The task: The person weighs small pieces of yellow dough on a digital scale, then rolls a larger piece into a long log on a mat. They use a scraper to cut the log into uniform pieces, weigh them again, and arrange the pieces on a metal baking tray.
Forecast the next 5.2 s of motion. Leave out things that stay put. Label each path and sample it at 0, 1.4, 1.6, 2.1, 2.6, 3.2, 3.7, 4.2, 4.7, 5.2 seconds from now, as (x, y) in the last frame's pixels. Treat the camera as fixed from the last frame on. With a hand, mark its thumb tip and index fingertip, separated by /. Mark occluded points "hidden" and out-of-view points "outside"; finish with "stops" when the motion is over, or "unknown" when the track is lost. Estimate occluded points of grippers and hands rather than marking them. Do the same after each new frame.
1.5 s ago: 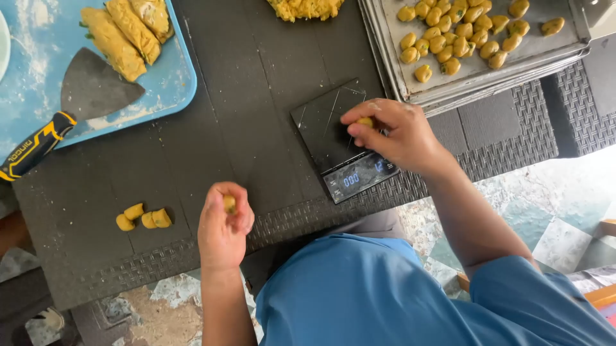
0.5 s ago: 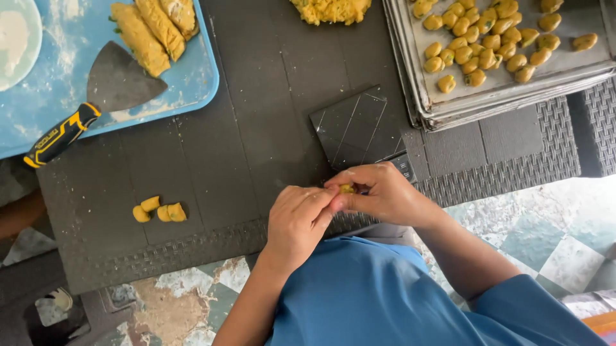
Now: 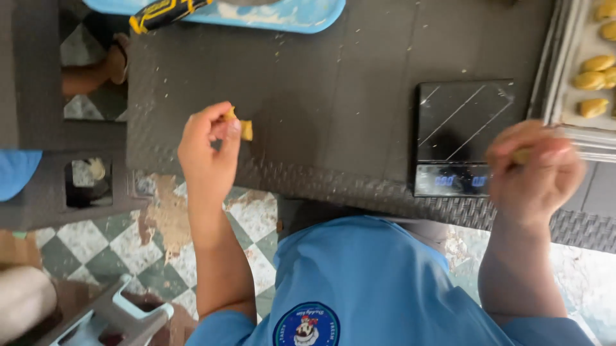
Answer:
small yellow dough piece: (522, 156) (563, 136) hidden hidden hidden hidden hidden hidden hidden hidden
small yellow dough piece: (230, 114) (432, 150) (476, 137) (473, 136) (452, 156) (474, 141) (493, 128) (471, 153) (470, 184) (512, 146)
small yellow dough piece: (238, 124) (238, 124) (238, 124) (238, 124) (238, 124) (238, 124) (255, 125) (329, 146) (405, 167) (342, 129)
left hand: (233, 122)/(229, 108) (428, 168)/(421, 149) (474, 155)/(457, 144) (380, 111)/(386, 108) (435, 161)/(437, 144) (233, 129)/(220, 115) (258, 130)/(249, 118) (415, 153)/(416, 151) (446, 176)/(442, 166) (341, 104)/(360, 119)
right hand: (565, 150)/(505, 155) (537, 137)/(557, 125) outside (533, 128)/(536, 112) (440, 156)/(449, 139) (527, 150)/(493, 131) (581, 116)/(588, 102) (456, 153)/(467, 136) (454, 182)/(464, 170) (525, 161)/(498, 133)

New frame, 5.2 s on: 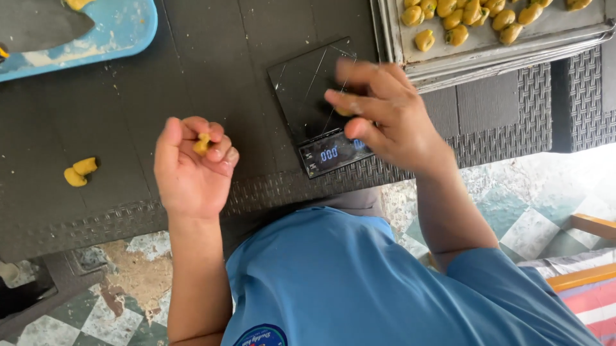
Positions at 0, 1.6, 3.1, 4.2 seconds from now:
small yellow dough piece: (202, 144) (352, 95) hidden hidden
small yellow dough piece: (86, 165) (89, 173) (325, 111) (325, 111)
small yellow dough piece: (74, 177) hidden (305, 148) (183, 140)
left hand: (180, 123)/(203, 132) (103, 177)/(85, 164) (316, 160)/(312, 136) (197, 152)/(179, 138)
right hand: (358, 120)/(336, 98) (419, 25)/(424, 36) (319, 157)/(321, 152) (410, 69)/(414, 59)

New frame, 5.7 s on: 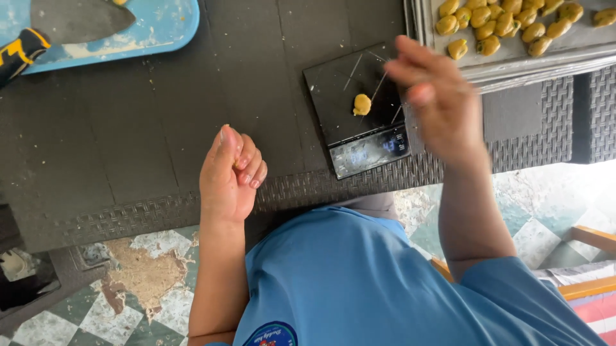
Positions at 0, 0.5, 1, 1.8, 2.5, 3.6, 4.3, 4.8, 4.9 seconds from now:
small yellow dough piece: (362, 104) (366, 107) (373, 89) (382, 60) (361, 151) (359, 109) (350, 101) hidden hidden
left hand: (225, 128)/(234, 161) (221, 151)/(221, 175) (303, 125)/(324, 153) (204, 144)/(201, 132) outside (338, 112)/(326, 97) (257, 131)/(272, 146) (214, 209)/(286, 102) (212, 150)/(275, 96)
right hand: (419, 91)/(392, 65) (363, 120)/(359, 91) (413, 141)/(409, 132) (394, 72)/(382, 52) (354, 164)/(349, 143) (457, 97)/(462, 76) (346, 110)/(343, 97) (214, 233)/(166, 140) (226, 244)/(177, 159)

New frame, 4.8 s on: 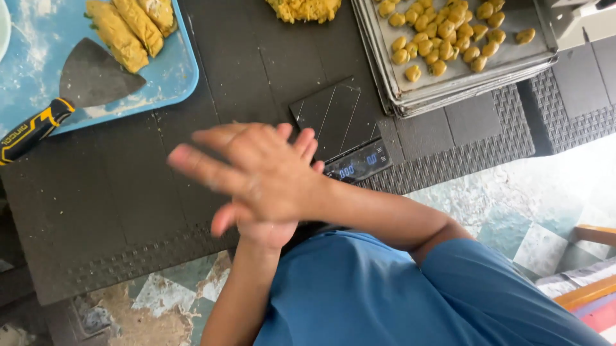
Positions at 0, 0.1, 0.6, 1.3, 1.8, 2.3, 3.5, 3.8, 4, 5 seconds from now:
yellow dough log: (116, 36) (116, 36) (116, 36) (116, 36) (121, 33) (39, 13) (214, 144) (237, 169) (256, 187) (208, 149)
black digital scale: (341, 133) (341, 133) (341, 133) (341, 133) (340, 133) (326, 91) (326, 91) (326, 91) (326, 91) (318, 70)
left hand: (223, 214)/(275, 125) (217, 166)/(265, 122) (153, 225)/(186, 144) (225, 93)/(223, 78) (152, 65)/(107, 4) (59, 34)/outside (134, 186)/(137, 176) (67, 165)/(51, 152) (60, 151)/(56, 136) (114, 146)/(98, 133)
right hand: (224, 235)/(180, 157) (234, 248)/(188, 176) (242, 255)/(186, 163) (437, 34)/(460, 4) (346, 191)/(330, 139) (284, 152)/(279, 92) (133, 146)/(117, 83) (195, 208)/(183, 160) (233, 229)/(215, 195) (296, 137)/(292, 76)

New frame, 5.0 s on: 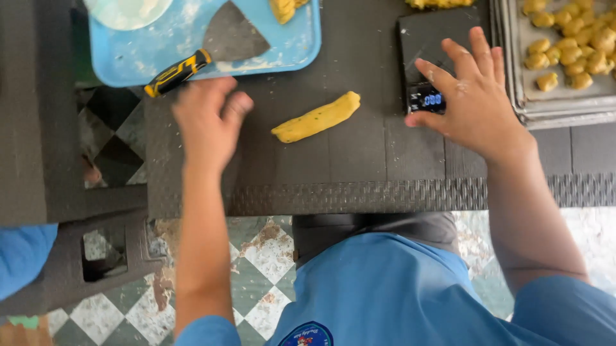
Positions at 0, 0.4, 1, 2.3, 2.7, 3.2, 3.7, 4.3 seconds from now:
yellow dough log: (317, 118) (321, 127) (326, 165) (303, 148) (320, 180) (311, 145) (308, 102) (313, 118)
left hand: (245, 98)/(234, 85) (213, 85)/(185, 63) (354, 199)/(326, 151) (304, 163)/(293, 140) (329, 220)/(314, 170) (313, 145)/(292, 106) (289, 59)/(253, 25) (308, 103)/(288, 69)
right hand: (408, 123)/(420, 63) (339, 142)/(337, 117) (327, 183)/(323, 144) (311, 134)/(309, 110) (311, 189)/(309, 154) (298, 134)/(298, 100) unknown

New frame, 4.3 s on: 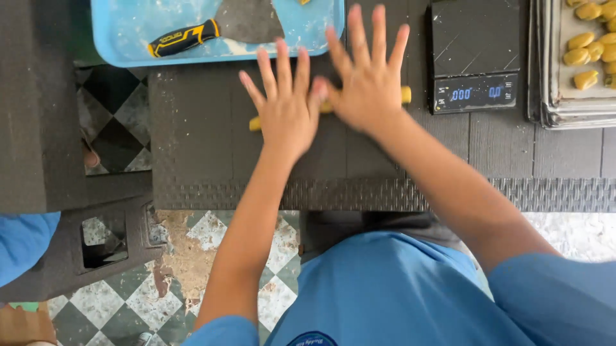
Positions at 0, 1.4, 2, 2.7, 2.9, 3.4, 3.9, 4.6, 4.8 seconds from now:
yellow dough log: (330, 108) (314, 144) (303, 113) (305, 121) (313, 160) stops
black digital scale: (475, 56) (475, 56) (475, 56) (475, 56) (475, 56) (475, 56) (468, 46) (438, 46) (438, 46)
metal baking tray with dough balls: (580, 53) (580, 53) (580, 53) (580, 53) (580, 53) (580, 53) (580, 53) outside outside
left hand: (325, 91)/(307, 53) (328, 139)/(313, 106) (303, 78)/(278, 40) (293, 105)/(285, 74) (304, 183)/(305, 149) (376, 155)/(371, 121) (526, 112)/(515, 84) outside outside
right hand: (314, 85)/(324, 35) (318, 121)/(329, 83) (294, 76)/(297, 33) (313, 103)/(336, 50) (356, 194)/(363, 153) outside outside outside outside

